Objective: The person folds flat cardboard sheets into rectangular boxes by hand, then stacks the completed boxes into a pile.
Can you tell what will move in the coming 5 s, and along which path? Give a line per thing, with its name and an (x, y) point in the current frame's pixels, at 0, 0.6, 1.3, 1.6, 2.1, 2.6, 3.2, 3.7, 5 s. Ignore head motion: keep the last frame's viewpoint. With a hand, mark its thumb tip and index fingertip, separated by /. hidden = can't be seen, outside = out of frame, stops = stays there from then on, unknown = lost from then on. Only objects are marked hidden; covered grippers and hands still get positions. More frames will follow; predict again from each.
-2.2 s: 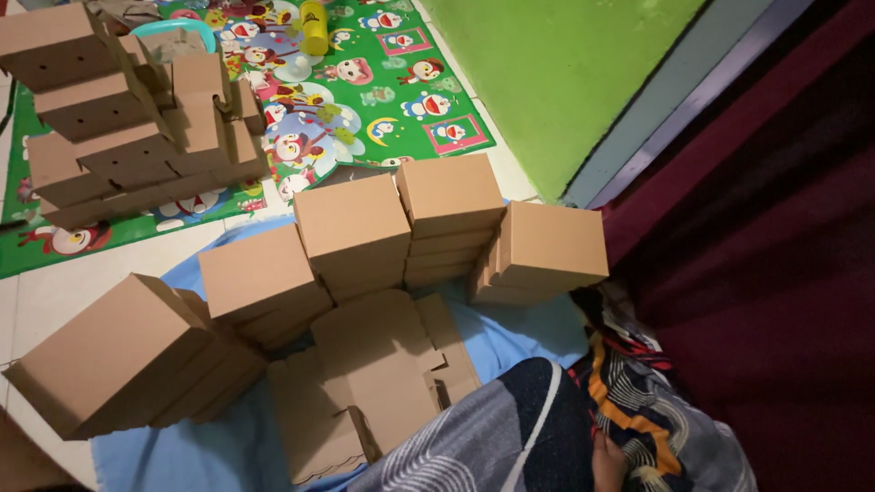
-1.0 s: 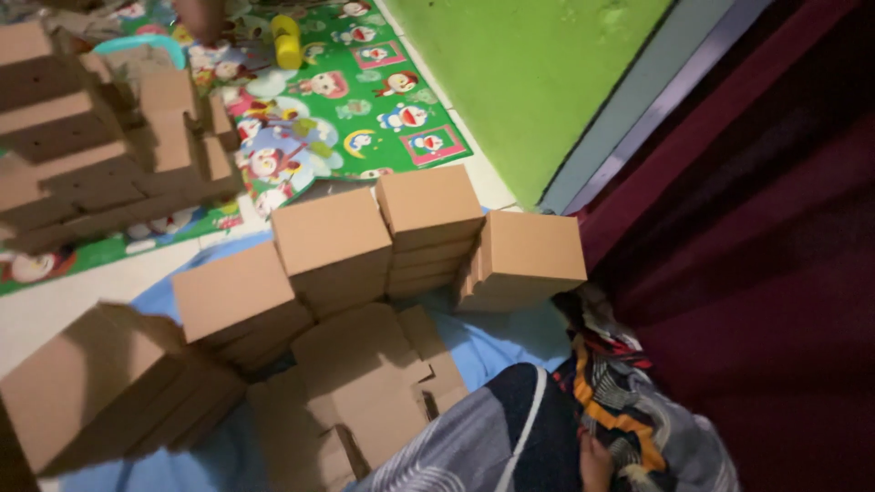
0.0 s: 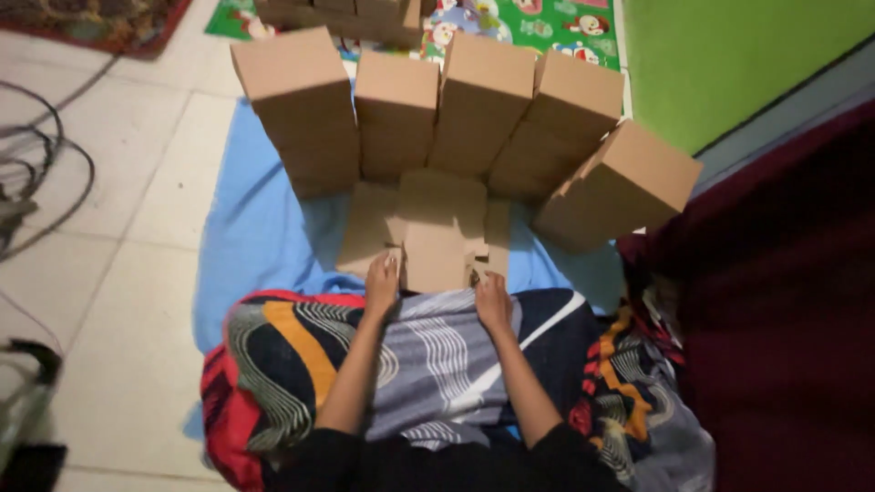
foldable brown cardboard box: (439, 235) (443, 229) (452, 240) (451, 243) (448, 261) stops
left hand: (395, 260)/(390, 253) (413, 271)/(408, 259) (416, 281)/(415, 254) (416, 282)/(421, 260) (419, 280)/(385, 252) (449, 261)/(436, 247) (483, 235)/(486, 227) (476, 289)/(478, 283) (478, 287)/(481, 281)
right hand: (480, 285)/(485, 274) (475, 283)/(480, 288) (476, 294)/(490, 260) (481, 278)/(497, 263) (485, 300)/(494, 256) (485, 290)/(490, 259) (491, 285)/(491, 263) (488, 279)/(498, 269) (490, 274)/(490, 272)

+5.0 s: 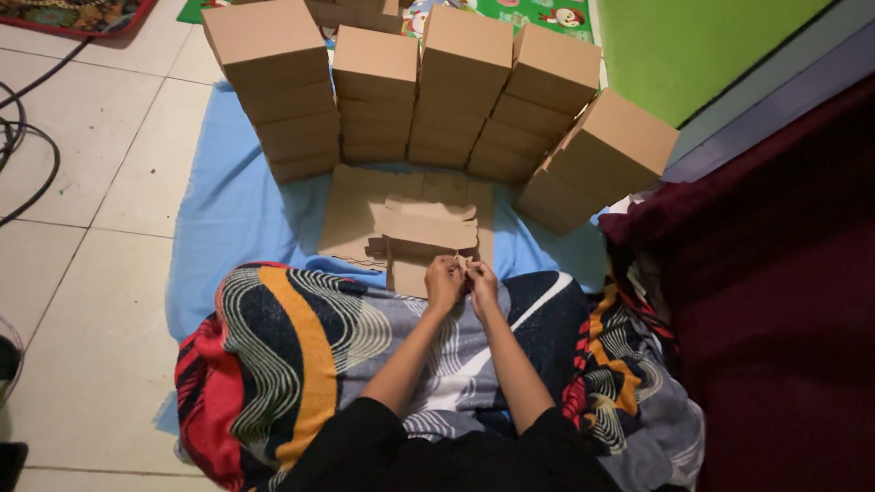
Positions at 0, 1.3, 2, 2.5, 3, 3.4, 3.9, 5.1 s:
foldable brown cardboard box: (427, 251) (436, 244) (432, 244) (438, 243) (444, 241) (433, 242) (430, 247) (427, 248)
left hand: (456, 272)/(459, 266) (402, 263)/(392, 251) (396, 265)/(399, 250) (398, 268)/(402, 252) (396, 268)/(398, 248) (392, 261)/(392, 251) (385, 256)/(390, 257) (397, 260)/(394, 254)
right hand: (469, 263)/(469, 262) (471, 269)/(472, 246) (399, 248)/(391, 227) (390, 220)/(398, 223) (428, 221)/(433, 217) (413, 251)/(410, 248) (407, 268)/(400, 258) (408, 277)/(409, 266)

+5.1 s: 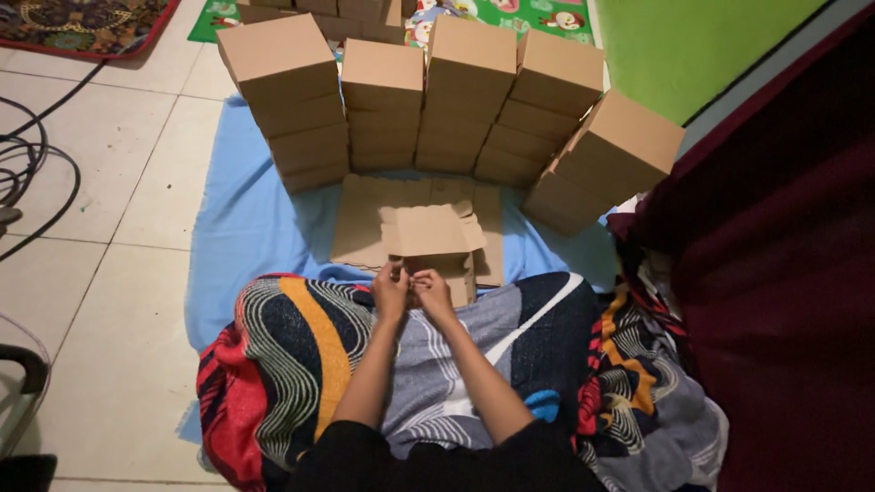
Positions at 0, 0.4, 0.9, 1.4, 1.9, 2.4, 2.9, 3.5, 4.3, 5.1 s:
foldable brown cardboard box: (435, 256) (435, 254) (436, 248) (416, 263) (417, 263) (424, 264) (421, 265) (424, 267) (428, 274) (428, 264)
left hand: (405, 268)/(402, 263) (398, 272)/(402, 257) (394, 267)/(398, 249) (448, 298)/(439, 293) (440, 296)/(434, 293) (442, 299)/(442, 294) (449, 300)/(454, 293) (450, 296)/(457, 290) (471, 310)/(470, 292) (454, 301)/(461, 273)
right hand: (417, 285)/(417, 274) (486, 230)/(509, 227) (495, 219)/(496, 209) (463, 283)/(455, 275) (463, 288)/(454, 282) (467, 290)/(460, 286) (466, 291)/(461, 289) (472, 291)/(464, 283) (478, 293)/(474, 283) (454, 301)/(466, 263)

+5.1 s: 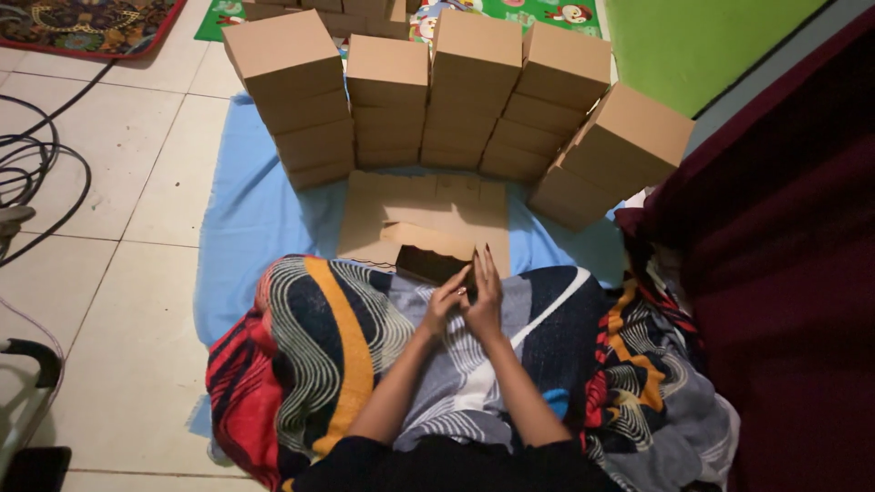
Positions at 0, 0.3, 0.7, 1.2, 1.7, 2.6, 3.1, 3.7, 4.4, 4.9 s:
foldable brown cardboard box: (436, 256) (439, 250) (442, 239) (443, 246) (460, 253) (463, 254) (464, 253) (464, 255) (455, 255) (453, 254)
left hand: (462, 292)/(469, 265) (447, 270)/(446, 256) (401, 232)/(401, 215) (402, 241)/(406, 228) (418, 251)/(428, 248) (430, 256)/(433, 253) (433, 255)/(434, 252) (434, 258)/(440, 253) (434, 260)/(424, 233) (419, 263)/(416, 238)
right hand: (462, 292)/(474, 255) (475, 252)/(473, 226) (486, 236)/(477, 202) (421, 267)/(438, 262) (439, 256)/(443, 251) (441, 263)/(441, 257) (444, 263)/(447, 257) (446, 262)/(449, 260) (432, 273)/(440, 251) (499, 225)/(502, 243)

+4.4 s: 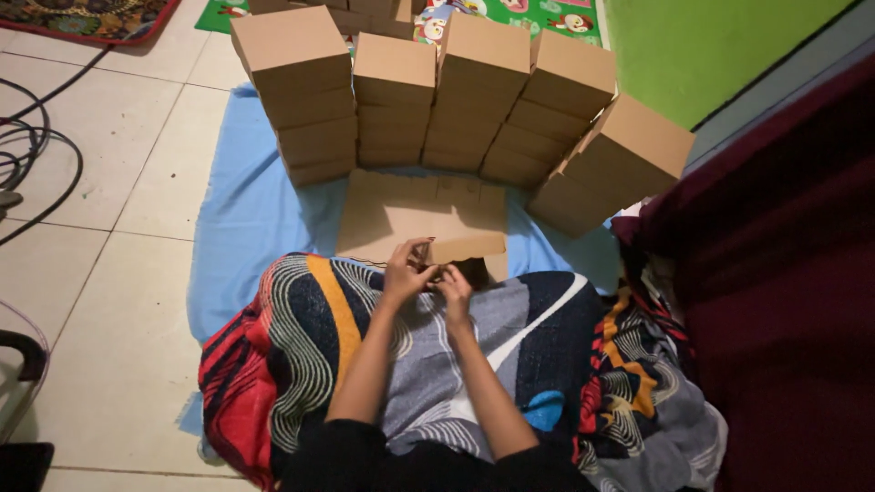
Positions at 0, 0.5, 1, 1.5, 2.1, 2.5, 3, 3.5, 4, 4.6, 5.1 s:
left hand: (438, 268)/(430, 241) (423, 271)/(421, 246) (423, 290)/(409, 257) (428, 271)/(408, 265) (421, 275)/(400, 263) (421, 279)/(408, 263) (427, 270)/(413, 255) (429, 267)/(413, 246) (427, 263)/(413, 244) stops
right hand: (436, 281)/(444, 260) (503, 235)/(504, 253) (481, 256)/(485, 259) (480, 268)/(486, 260) (476, 272)/(482, 264) (474, 273)/(474, 268) (468, 273)/(475, 262) (477, 268)/(486, 255) stops

